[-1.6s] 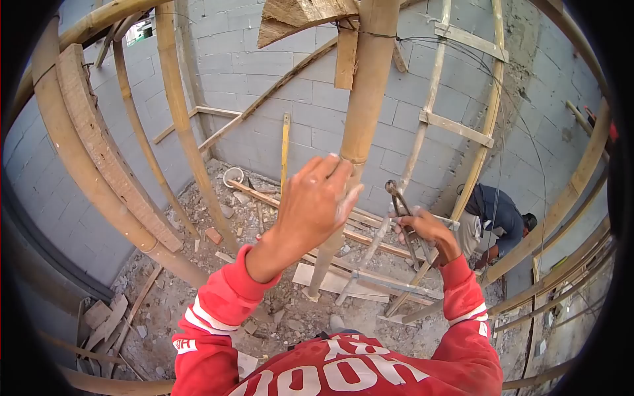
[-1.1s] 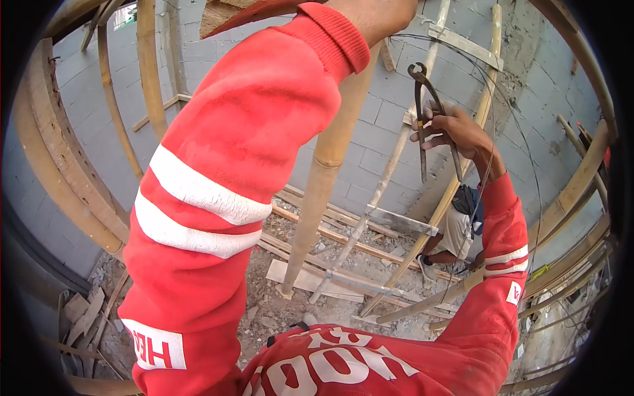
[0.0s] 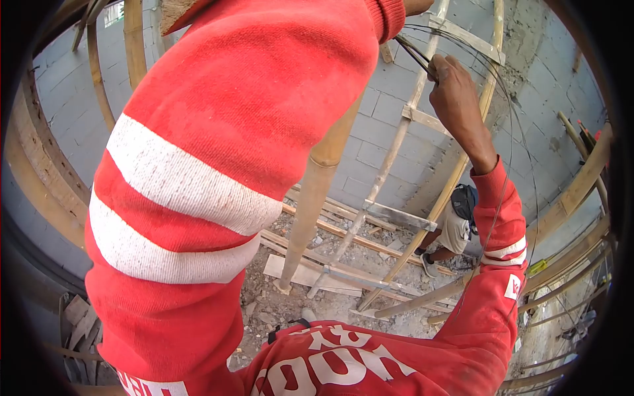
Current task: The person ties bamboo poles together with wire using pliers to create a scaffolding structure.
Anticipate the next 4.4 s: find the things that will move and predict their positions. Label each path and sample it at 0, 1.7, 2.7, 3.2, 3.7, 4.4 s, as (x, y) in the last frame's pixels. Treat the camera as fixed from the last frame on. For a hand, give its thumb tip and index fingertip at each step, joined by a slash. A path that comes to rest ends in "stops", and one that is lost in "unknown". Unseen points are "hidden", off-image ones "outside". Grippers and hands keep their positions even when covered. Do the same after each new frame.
metal pincer pliers: (424, 62) (425, 96) hidden hidden (407, 87) (418, 80)
length of thin tie wire: (503, 91) hidden hidden hidden (437, 95) (409, 134)
left hand: (373, 10)/(377, 3) (388, 3)/outside unknown
right hand: (443, 80)/(437, 74) (426, 91)/(416, 80) unknown

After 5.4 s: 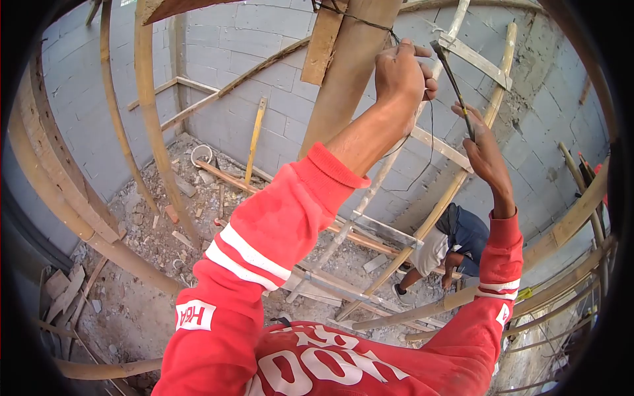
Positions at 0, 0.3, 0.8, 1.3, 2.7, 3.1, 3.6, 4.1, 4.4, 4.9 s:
metal pincer pliers: (456, 89) (442, 74) (439, 71) (433, 84) (432, 86) (434, 85) (411, 86) (422, 87) (418, 75) (394, 91)
length of thin tie wire: (430, 134) (401, 122) (419, 126) (416, 128) (438, 158) (462, 176) (432, 169) (486, 139) (467, 91) (426, 115)
left hand: (412, 43)/(421, 63) (398, 53)/(419, 77) (404, 53)/(424, 79) (408, 54)/(420, 83) (435, 55)/(441, 68) (435, 54)/(441, 63) (437, 51)/(431, 69) (427, 36)/(414, 65) (411, 35)/(413, 57) (408, 27)/(421, 16)
right hand: (472, 142)/(457, 111) (480, 127)/(452, 98) (481, 120)/(454, 96) (455, 133)/(437, 121) (442, 137)/(443, 115) (455, 131)/(452, 115) (413, 123)/(397, 111) (428, 128)/(434, 118) (416, 97)/(431, 94) (381, 112)/(394, 121)

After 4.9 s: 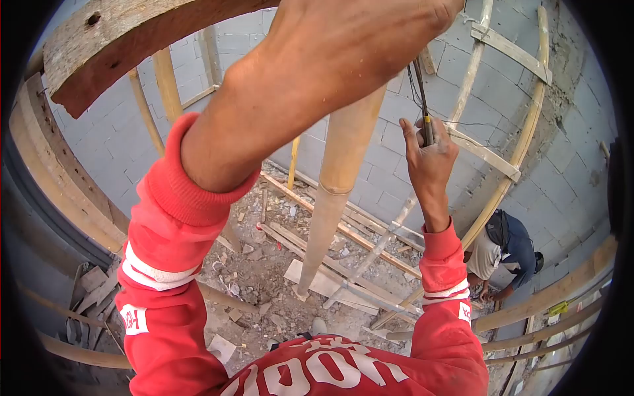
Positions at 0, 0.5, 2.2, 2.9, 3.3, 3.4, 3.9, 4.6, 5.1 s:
metal pincer pliers: (422, 97) (455, 81) hidden (450, 83) (463, 87) (465, 84) (448, 94) (462, 138) (463, 132)
length of thin tie wire: (461, 124) (439, 104) hidden (440, 134) (448, 136) (453, 137) (472, 141) (467, 181) (419, 179)
left hand: (415, 17)/outside outside unknown
right hand: (409, 123)/(424, 132) (479, 131)/(477, 121) unknown

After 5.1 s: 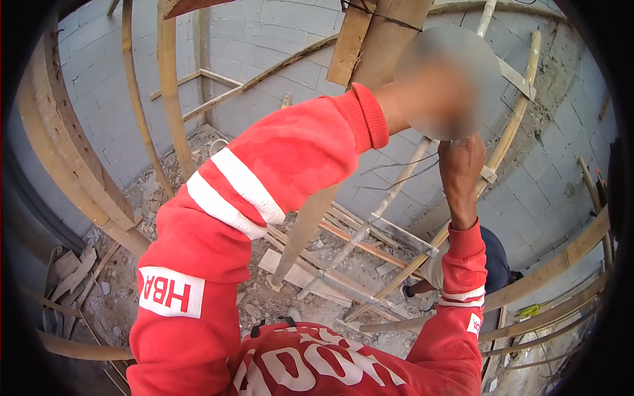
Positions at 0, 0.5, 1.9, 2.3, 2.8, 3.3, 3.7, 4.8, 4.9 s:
metal pincer pliers: (454, 128) (455, 125) (469, 72) (462, 70) (470, 76) (464, 71) (475, 99) (456, 65) (456, 66)
length of thin tie wire: (411, 166) hidden hidden hidden (526, 146) (514, 163) (504, 177) (493, 136) (519, 117)
left hand: (437, 112)/(444, 101) (454, 97)/(445, 95) (470, 74)/(469, 65) (466, 75)/(470, 71) (456, 76)/(462, 71) (456, 80)/(465, 69) (445, 112)/(442, 96) (465, 77)/(459, 74) (464, 75)/(459, 73)
right hand: (443, 124)/(457, 118) (437, 125)/(447, 133) (474, 92)/(487, 81) (461, 110)/(473, 109) (472, 91)/(494, 80) (462, 85)/(472, 87) (471, 104)/(493, 87) (463, 96)/(468, 81) (463, 94)/(481, 82)

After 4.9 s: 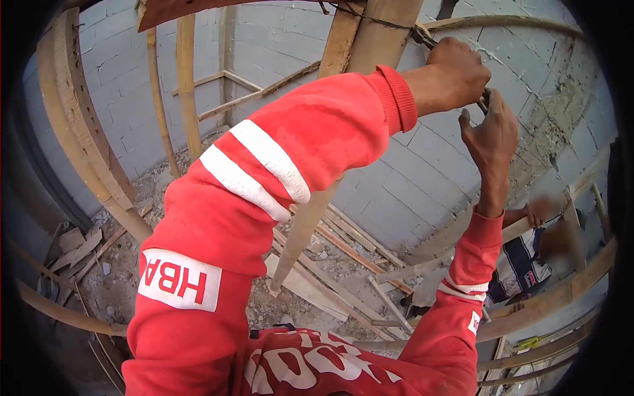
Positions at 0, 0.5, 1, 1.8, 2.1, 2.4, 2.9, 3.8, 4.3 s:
metal pincer pliers: (458, 73) (465, 72) (430, 107) (216, 276) (190, 283) (161, 282) (119, 251) (172, 263) (220, 193)
length of thin tie wire: (525, 129) (508, 145) (475, 163) hidden hidden hidden (153, 306) (351, 237) (251, 136)
left hand: (467, 83)/(462, 81) (468, 85)/(471, 77) (485, 111)/(493, 100) (230, 271)/(227, 273) (203, 274)/(205, 274) (165, 264)/(164, 267) (115, 230)/(122, 237) (175, 250)/(184, 258) (241, 165)/(241, 163)
right hand: (465, 103)/(484, 89) (474, 122)/(477, 113) (446, 145)/(445, 132) outside outside outside (163, 299)/(176, 281) (337, 315)/(345, 312) (244, 222)/(247, 214)

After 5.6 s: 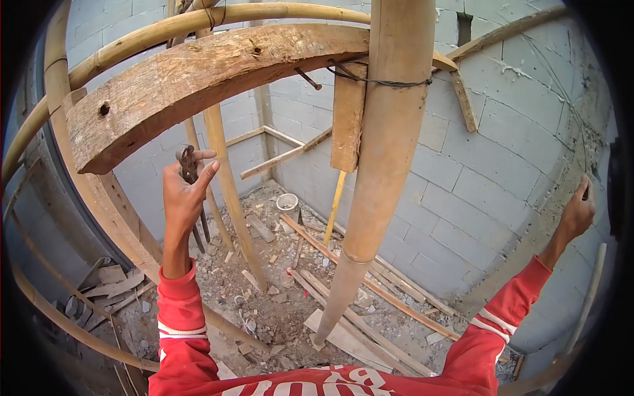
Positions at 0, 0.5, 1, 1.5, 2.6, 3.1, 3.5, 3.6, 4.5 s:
metal pincer pliers: (194, 196) (256, 138) (257, 135) (254, 133) (207, 116) (161, 92) (118, 71) (107, 66) (139, 79)
length of thin tie wire: (570, 109) (524, 96) (433, 88) (304, 102) outside (193, 3) (152, 15) (138, 21) outside
left hand: (218, 166)/(211, 159) (280, 79)/(263, 68) (294, 82)/(283, 82) (289, 88)/(276, 86) (184, 83)/(190, 70) unknown
right hand: (583, 178)/(584, 179) (511, 0)/(518, 8) (420, 22)/(411, 20) (427, 31)/(428, 31) unknown

